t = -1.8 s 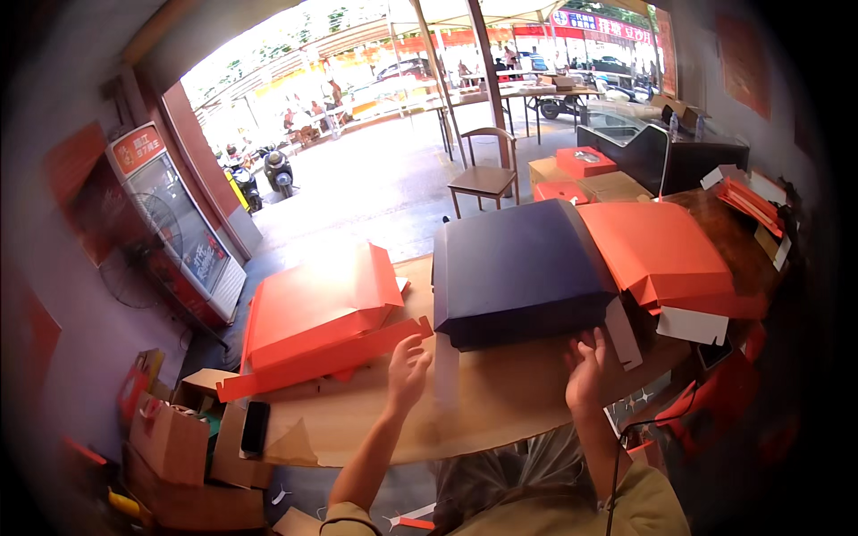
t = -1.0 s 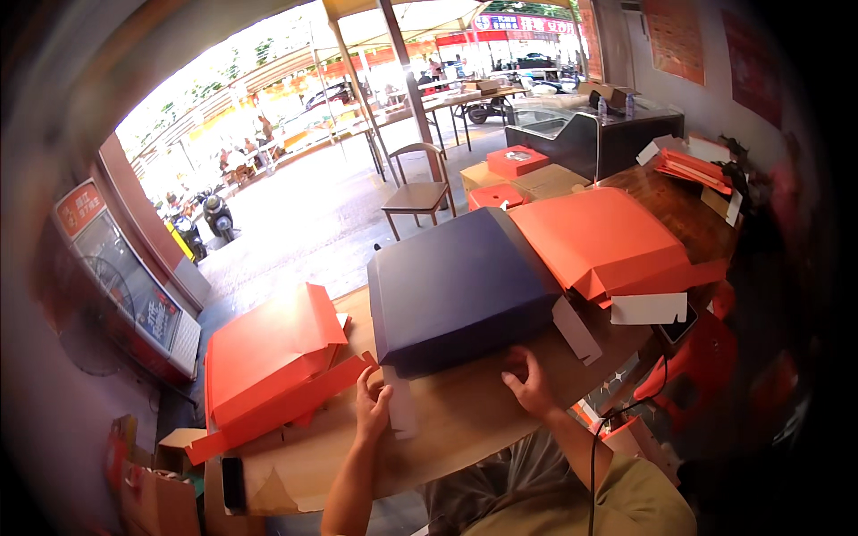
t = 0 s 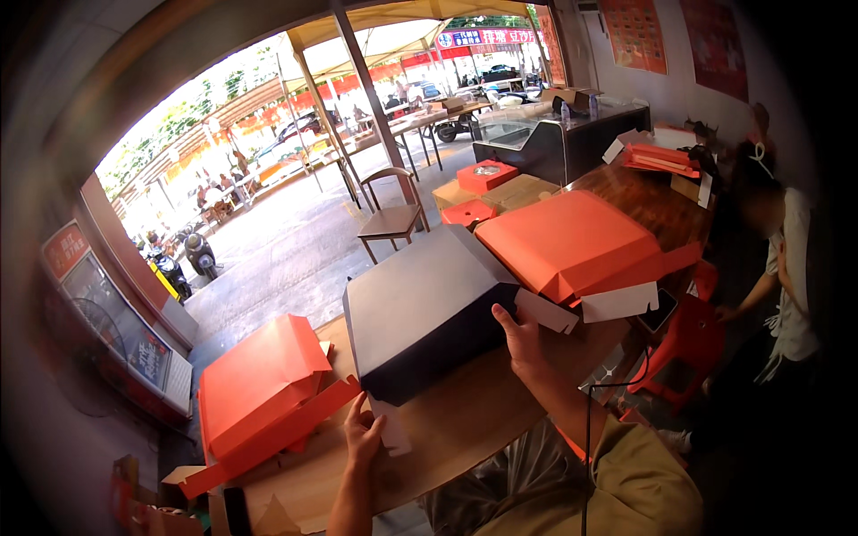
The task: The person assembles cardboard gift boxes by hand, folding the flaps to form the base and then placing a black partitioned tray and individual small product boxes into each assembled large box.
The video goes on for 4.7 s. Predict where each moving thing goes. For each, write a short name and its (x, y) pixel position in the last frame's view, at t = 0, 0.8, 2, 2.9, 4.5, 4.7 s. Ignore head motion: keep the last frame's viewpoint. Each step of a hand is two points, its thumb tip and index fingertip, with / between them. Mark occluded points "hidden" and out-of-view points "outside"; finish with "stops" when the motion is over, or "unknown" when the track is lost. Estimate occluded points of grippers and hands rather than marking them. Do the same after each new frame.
navy cardboard box base with white interior: (426, 307) (422, 308) (394, 282) (452, 439) (356, 372) (364, 372)
left hand: (382, 416)/(364, 393) (353, 406)/(371, 401) (365, 415)/(366, 399) (345, 419)/(344, 401) (327, 464)/(301, 460) (353, 475)/(317, 460)
right hand: (496, 304)/(506, 317) (467, 367)/(474, 324) (502, 357)/(493, 337) (483, 340)/(479, 325) (477, 353)/(477, 325) (474, 368)/(468, 343)

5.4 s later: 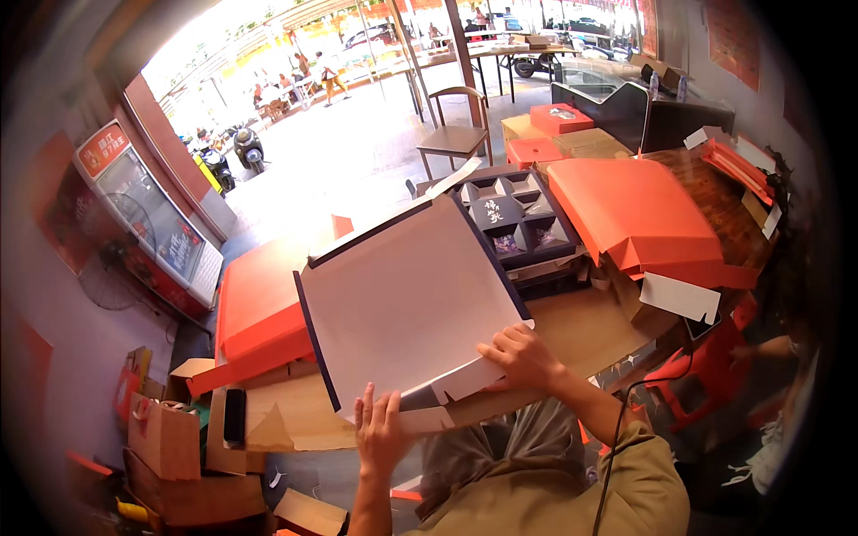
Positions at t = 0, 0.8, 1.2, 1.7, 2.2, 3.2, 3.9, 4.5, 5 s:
navy cardboard box base with white interior: (412, 308) (449, 334) (460, 347) (466, 333) (450, 365) (452, 398) (470, 405) (477, 407) (480, 407)
left hand: (411, 420)/(398, 395) (450, 446)/(430, 418) (451, 445)/(438, 420) (457, 426)/(450, 399) (424, 436)/(421, 422) (410, 452)/(404, 442) (377, 406)/(364, 385) (401, 358)/(400, 346) (406, 343)/(403, 341)
right hand: (487, 386)/(485, 350) (488, 433)/(480, 397) (501, 428)/(514, 410) (483, 426)/(482, 409) (569, 443)/(579, 430) (510, 353)/(506, 299) (551, 380)/(543, 334) (496, 345)/(488, 297) (498, 318)/(486, 311)

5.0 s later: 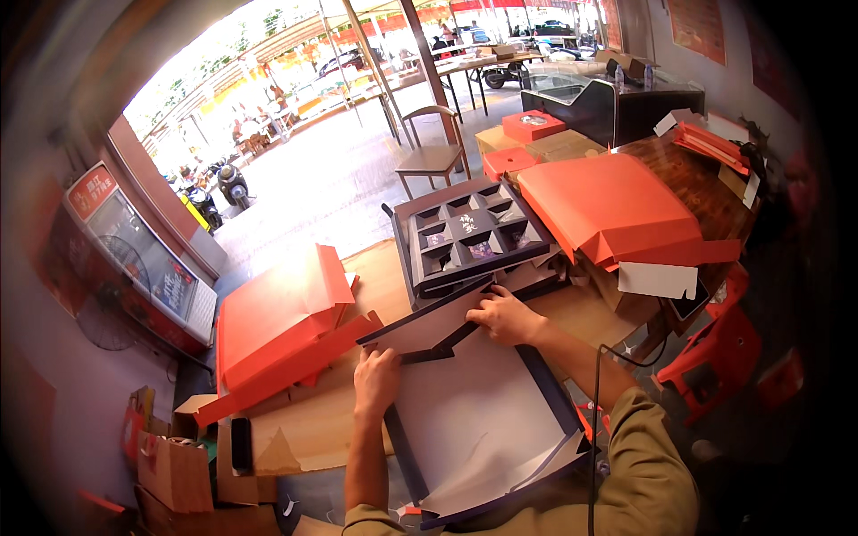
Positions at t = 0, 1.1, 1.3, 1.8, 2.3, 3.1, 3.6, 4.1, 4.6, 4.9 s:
navy cardboard box base with white interior: (476, 413) (471, 406) (467, 399) (470, 399) (468, 400) (470, 396) (471, 397) (468, 393) stops
left hand: (398, 358)/(395, 356) (443, 473)/(446, 457) (438, 461)/(436, 451) (448, 469)/(458, 450) (456, 471)/(465, 458) (436, 493)/(446, 488) (436, 498)/(437, 492) (424, 505)/(425, 474) (446, 497)/(446, 468) (459, 498)/(453, 461)
right hand: (484, 325)/(472, 320) (508, 372)/(494, 354) (541, 461)/(523, 445) (534, 439)/(509, 429) (529, 450)/(500, 439) (581, 486)/(560, 466) (562, 465)/(559, 443) (550, 465)/(556, 431) (543, 471)/(536, 441) (549, 468)/(534, 448)

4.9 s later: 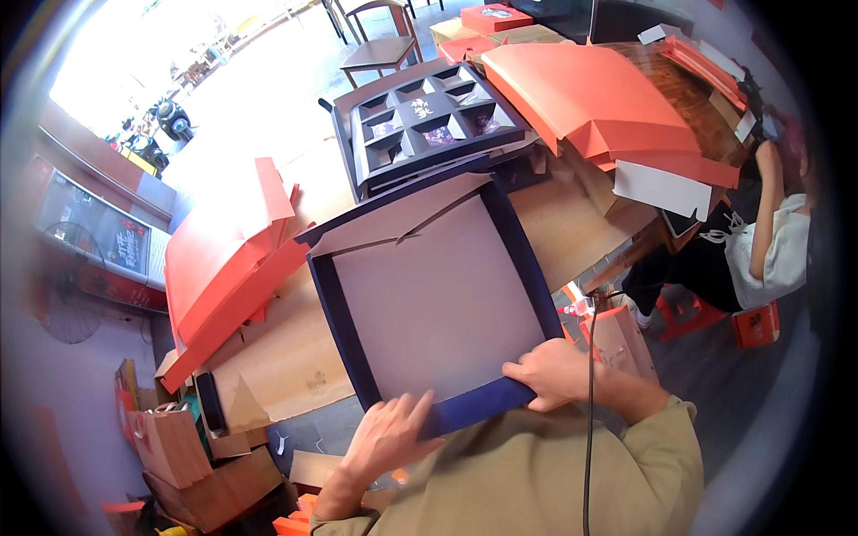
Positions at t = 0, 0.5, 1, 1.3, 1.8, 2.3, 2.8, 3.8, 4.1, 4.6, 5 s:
navy cardboard box base with white interior: (436, 306) (435, 309) (439, 304) (442, 304) (443, 321) (447, 344) (443, 348) (449, 344) (449, 346) (450, 352) (450, 359)
left hand: (439, 437)/(427, 394) (453, 430)/(453, 385) (457, 429)/(461, 386) (456, 422)/(454, 394) (441, 422)/(434, 393) (356, 282)/(338, 260) (349, 282)/(336, 260) (347, 290)/(340, 268) (344, 291)/(343, 275) (341, 297)/(343, 292) (342, 304)/(346, 293)
right hand: (536, 398)/(517, 374) (505, 410)/(461, 387) (498, 411)/(464, 384) (497, 405)/(482, 385) (500, 416)/(509, 398) (506, 438)/(514, 419) (509, 450)/(512, 431) (467, 236)/(449, 193) (467, 239)/(451, 214) (505, 245)/(491, 233) (470, 264)/(462, 249)

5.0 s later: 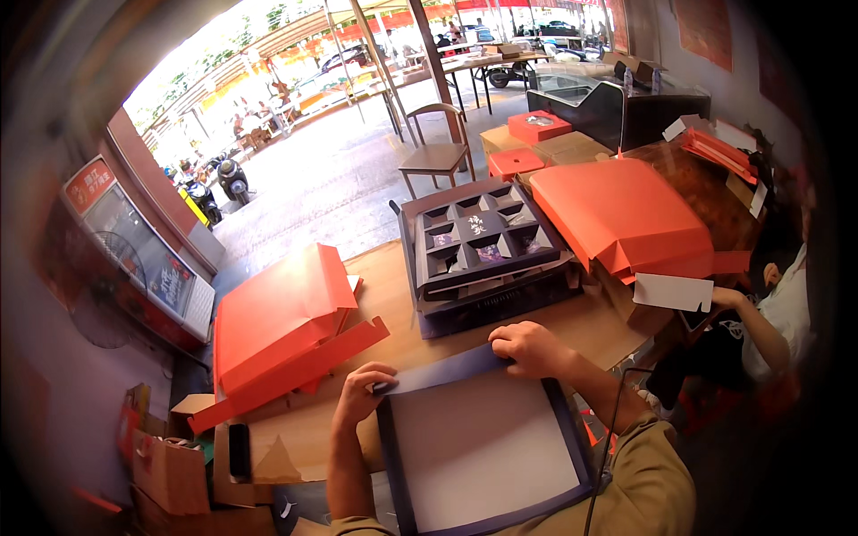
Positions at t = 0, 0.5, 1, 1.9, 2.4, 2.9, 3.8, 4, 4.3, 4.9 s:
navy cardboard box base with white interior: (483, 445) (487, 445) (487, 446) (486, 449) (492, 435) (487, 448) (422, 352) (426, 363) (388, 376) (388, 381)
left hand: (391, 390)/(397, 380) (394, 413)/(395, 390) (411, 399)/(399, 391) (418, 391)/(414, 380) (417, 389)/(406, 381) (415, 391)/(410, 381) (349, 421)/(336, 382) (351, 443)/(334, 399) (327, 461)/(309, 425) (320, 460)/(311, 427)
right hand: (509, 365)/(504, 352) (508, 356)/(502, 351) (509, 366)/(506, 358) (511, 356)/(500, 346) (506, 344)/(491, 340) (506, 328)/(495, 334) (505, 345)/(499, 305) (506, 352)/(498, 310) (500, 323)/(496, 301) (480, 286)/(477, 269)

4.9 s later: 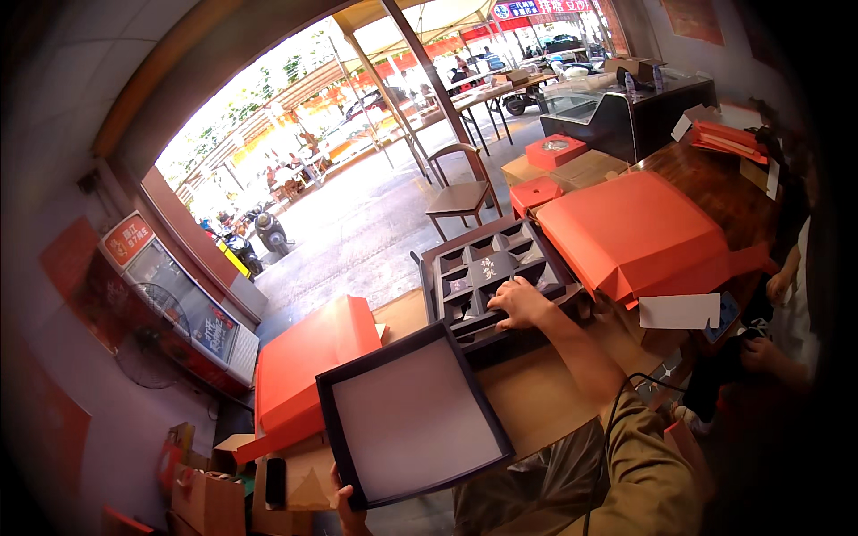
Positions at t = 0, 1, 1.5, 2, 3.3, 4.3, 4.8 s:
navy cardboard box base with white interior: (413, 418) (466, 413) (465, 386) (471, 387) (475, 395) stops
black partitioned tray: (491, 272) (451, 271) (464, 398) (478, 400) (474, 396) stops
left hand: (346, 488)/(341, 460) (385, 455)/(377, 440) (385, 417)/(365, 392) (400, 418)/(380, 398) (409, 405)/(395, 388) (399, 407)/(399, 391) (399, 407)/(399, 391)
right hand: (498, 325)/(494, 309) (459, 378)/(449, 367) (508, 474)/(501, 469) (499, 492)/(517, 461) (549, 457)/(566, 382) (541, 434)/(550, 401) (543, 432)/(551, 396)

